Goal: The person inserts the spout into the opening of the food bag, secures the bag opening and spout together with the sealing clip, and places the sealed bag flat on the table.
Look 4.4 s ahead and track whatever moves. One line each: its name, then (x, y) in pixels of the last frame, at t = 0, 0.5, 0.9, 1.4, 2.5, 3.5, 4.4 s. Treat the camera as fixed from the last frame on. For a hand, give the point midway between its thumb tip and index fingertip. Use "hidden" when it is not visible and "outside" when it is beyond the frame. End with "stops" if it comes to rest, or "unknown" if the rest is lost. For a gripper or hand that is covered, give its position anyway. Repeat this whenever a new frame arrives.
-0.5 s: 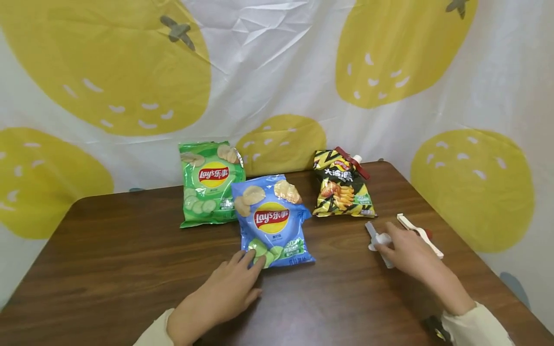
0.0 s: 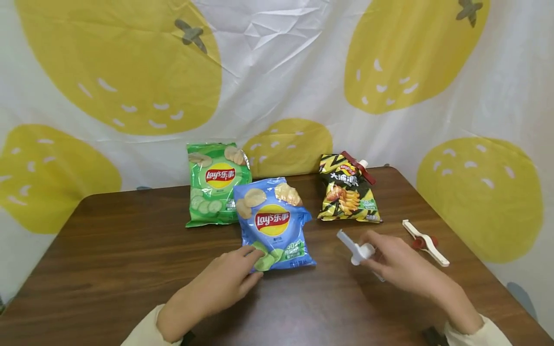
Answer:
gray sealing clip: (358, 254) (296, 273) (285, 254) (280, 258) (278, 257) (279, 273) (281, 284)
white capped spout: (366, 251) (307, 267) (297, 247) (292, 253) (291, 252) (289, 259) (300, 254)
left hand: (269, 260) (286, 273) (276, 259) (271, 261) (269, 259) (270, 285) (266, 294)
right hand: (356, 252) (307, 271) (292, 253) (287, 254) (286, 250) (286, 261) (293, 251)

